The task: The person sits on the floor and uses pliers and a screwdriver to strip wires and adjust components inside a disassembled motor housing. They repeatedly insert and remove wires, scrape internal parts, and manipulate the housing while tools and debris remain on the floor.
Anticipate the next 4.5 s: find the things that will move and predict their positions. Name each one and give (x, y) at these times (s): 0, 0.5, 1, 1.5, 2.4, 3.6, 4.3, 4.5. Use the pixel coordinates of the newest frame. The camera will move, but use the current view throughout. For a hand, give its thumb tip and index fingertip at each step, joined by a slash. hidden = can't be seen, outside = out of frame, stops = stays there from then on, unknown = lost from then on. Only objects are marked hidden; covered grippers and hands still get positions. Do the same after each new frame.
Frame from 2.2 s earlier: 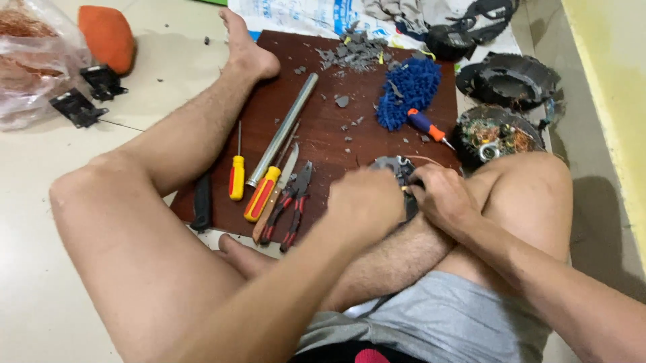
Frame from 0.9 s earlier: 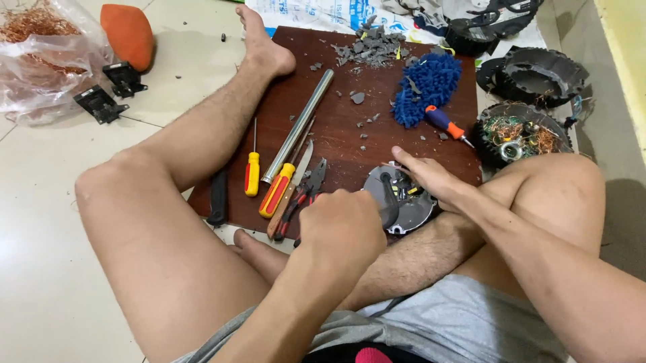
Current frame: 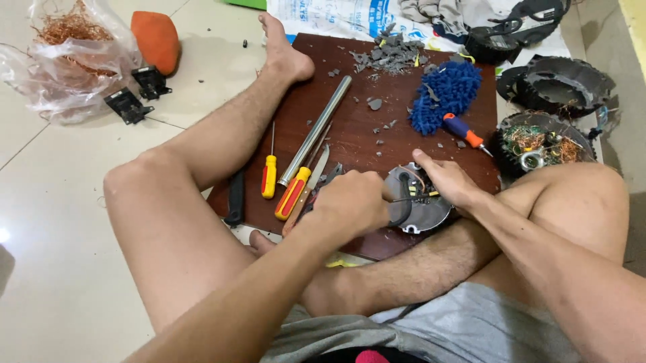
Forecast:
round gray motor housing with black cable: (416, 199) (411, 186) (411, 186) (411, 186) (411, 186) (419, 161) (414, 179) (414, 188)
dark purple-handled screwdriver: (394, 201) (386, 213) (381, 224) (385, 218) (387, 210) (349, 207) (356, 214) (354, 218)
left hand: (377, 206)/(391, 208) (376, 223)/(386, 217) (375, 237)/(385, 224) (382, 237)/(387, 222) (389, 226)/(391, 205) (350, 219)/(355, 201) (347, 232)/(357, 220) (343, 225)/(355, 217)
right hand: (407, 153)/(419, 171) (433, 164)/(427, 155) (427, 189)/(429, 179) (447, 131)/(458, 133) (430, 139)/(438, 146) (412, 147)/(439, 148) (409, 166)/(412, 143) (409, 176)/(406, 154)

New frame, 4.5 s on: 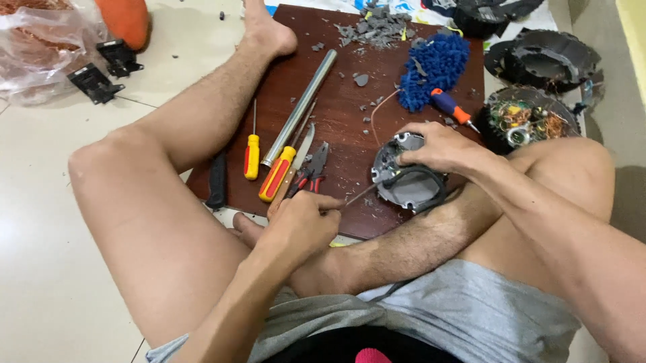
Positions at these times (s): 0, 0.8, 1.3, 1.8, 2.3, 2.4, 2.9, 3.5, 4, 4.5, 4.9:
round gray motor housing with black cable: (409, 172) (399, 173) (414, 167) (409, 167) (413, 167) (413, 166) (413, 166) (409, 164) (414, 160) (419, 159) (420, 154)
dark purple-handled screwdriver: (343, 206) (368, 218) (358, 196) (363, 195) (357, 191) (356, 190) (370, 191) (363, 190) (365, 180) (359, 185) (366, 176)
left hand: (331, 214)/(345, 205) (363, 233)/(364, 222) (349, 210)/(361, 200) (355, 202)/(360, 196) (343, 202)/(355, 197) (342, 200)/(355, 196) (367, 201)/(374, 206) (353, 207)/(365, 202) (361, 191)/(367, 187) (356, 193)/(362, 184) (356, 181)/(362, 181)
right hand: (400, 162)/(397, 140) (411, 162)/(407, 143) (405, 161)/(405, 140) (400, 162)/(402, 143) (398, 160)/(402, 142) (398, 160)/(401, 142) (403, 159)/(407, 140) (402, 157)/(405, 138) (409, 153)/(418, 136) (411, 153)/(417, 135) (399, 150)/(403, 135)

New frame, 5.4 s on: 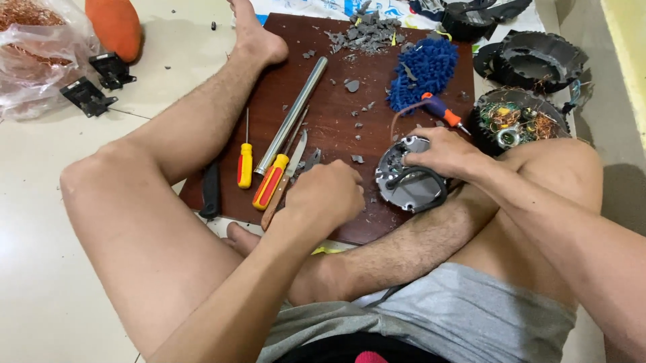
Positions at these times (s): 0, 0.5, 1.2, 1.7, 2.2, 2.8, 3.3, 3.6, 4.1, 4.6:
round gray motor housing with black cable: (411, 174) (410, 174) (418, 176) (415, 171) (414, 170) (411, 176) (407, 178) (415, 161) (415, 168) (417, 148)
dark purple-handled screwdriver: hidden hidden (355, 181) (355, 181) (342, 201) (357, 196) (369, 191) (361, 188) (391, 184) hidden
left hand: (352, 188)/(356, 189) (350, 189)/(355, 186) (348, 192)/(361, 190) (351, 188)/(358, 181) (345, 211)/(353, 193) (373, 190)/(373, 186) (358, 198)/(371, 193) (353, 201)/(368, 190) (378, 193)/(389, 196) (366, 190)/(373, 191)
right hand: (402, 161)/(404, 145) (407, 160)/(406, 145) (412, 164)/(413, 146) (401, 161)/(407, 141) (419, 129)/(419, 134) (417, 132)/(407, 134) (410, 131)/(418, 159) (415, 121)/(421, 123) (421, 127)/(423, 132) (448, 120)/(444, 131)

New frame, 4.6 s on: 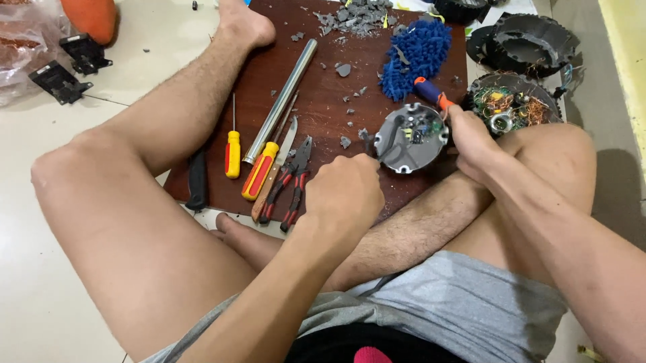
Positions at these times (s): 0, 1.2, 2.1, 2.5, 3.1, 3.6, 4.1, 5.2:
round gray motor housing with black cable: (411, 138) (413, 150) (409, 155) (407, 156) (430, 171) (405, 165) (408, 165) (400, 172)
dark purple-handled screwdriver: hidden (395, 191) hidden hidden hidden (355, 169) (339, 178) (341, 182)
left hand: (358, 182)/(366, 183) (383, 202)/(396, 195) (379, 190)/(382, 195) (366, 192)/(369, 190) (409, 162)/(407, 160) (337, 173)/(351, 170) (334, 184)/(342, 176) (336, 167)/(322, 176)
right hand: (443, 110)/(437, 120) (415, 99)/(428, 117) (412, 107)/(417, 125) (417, 108)/(420, 128) (416, 118)/(415, 136) (412, 123)/(424, 137) (413, 122)/(422, 139) (400, 125)/(406, 141)

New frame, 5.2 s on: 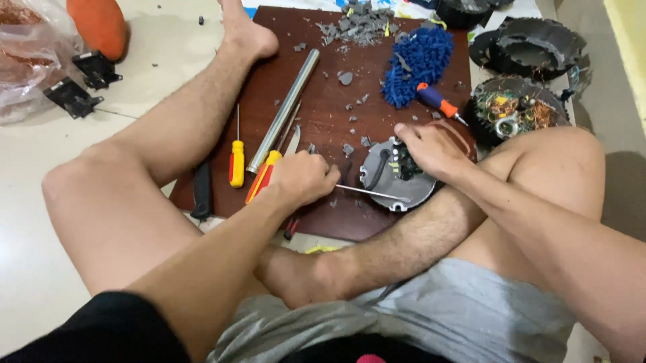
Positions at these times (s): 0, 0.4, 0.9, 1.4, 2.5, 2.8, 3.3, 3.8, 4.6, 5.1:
round gray motor housing with black cable: (399, 175) (387, 166) (388, 158) (386, 155) (385, 159) (390, 173) (393, 168) (407, 175) (402, 163) (399, 155)
dark purple-handled screwdriver: (340, 187) (292, 185) (293, 196) (338, 221) stops
red and black pliers: (299, 202) (299, 202) (299, 202) (296, 182) (359, 171) (346, 188) (359, 187) (365, 170) (358, 176) (359, 197)
left hand: (334, 172)/(321, 181) (289, 181)/(283, 190) (306, 205)/(301, 191) (298, 207)/(279, 182) (345, 179)/(334, 158) (352, 179)/(343, 178) (368, 178)/(358, 184) (371, 173)/(358, 170) (370, 173)/(351, 171) (368, 174)/(364, 189)
right hand: (396, 129)/(404, 144) (383, 187)/(403, 152) (385, 178)/(413, 151) (387, 173)/(422, 149) (403, 147)/(410, 136) (404, 125)/(414, 145) (394, 128)/(413, 148) (394, 140)/(407, 139) (406, 132)/(416, 137) (423, 126)/(439, 136)

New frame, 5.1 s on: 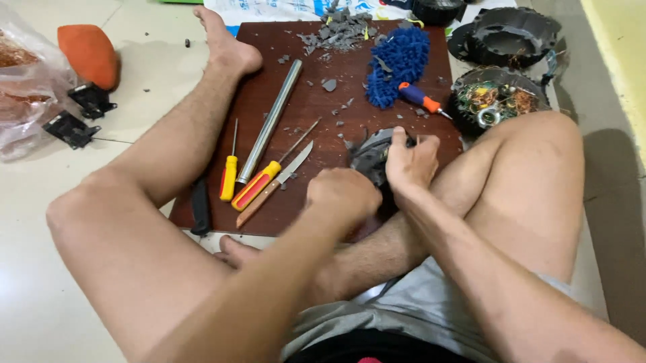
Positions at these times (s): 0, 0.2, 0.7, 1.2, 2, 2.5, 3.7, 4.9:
round gray motor housing with black cable: (380, 161) (373, 165) (380, 138) (380, 138) (380, 138) (385, 138) (399, 150) (372, 174)
dark purple-handled screwdriver: (295, 231) (295, 231) (295, 231) (295, 231) (295, 231) (295, 231) (342, 194) (280, 224)
red and black pliers: (338, 206) (339, 214) (334, 203) (339, 208) (310, 209) (281, 181) stops
left hand: (350, 182)/(350, 197) (358, 201)/(350, 214) (347, 207)/(351, 210) (352, 220)/(353, 229) (328, 205)/(330, 216) (331, 216)/(308, 202) (356, 207)/(369, 197) (326, 219)/(344, 212)
right hand: (401, 131)/(419, 139) (399, 136)/(414, 146) (379, 159)/(412, 122) (397, 148)/(390, 150) (440, 95)/(433, 95) (409, 130)/(425, 117) (407, 97)/(412, 108) (363, 136)/(374, 146)

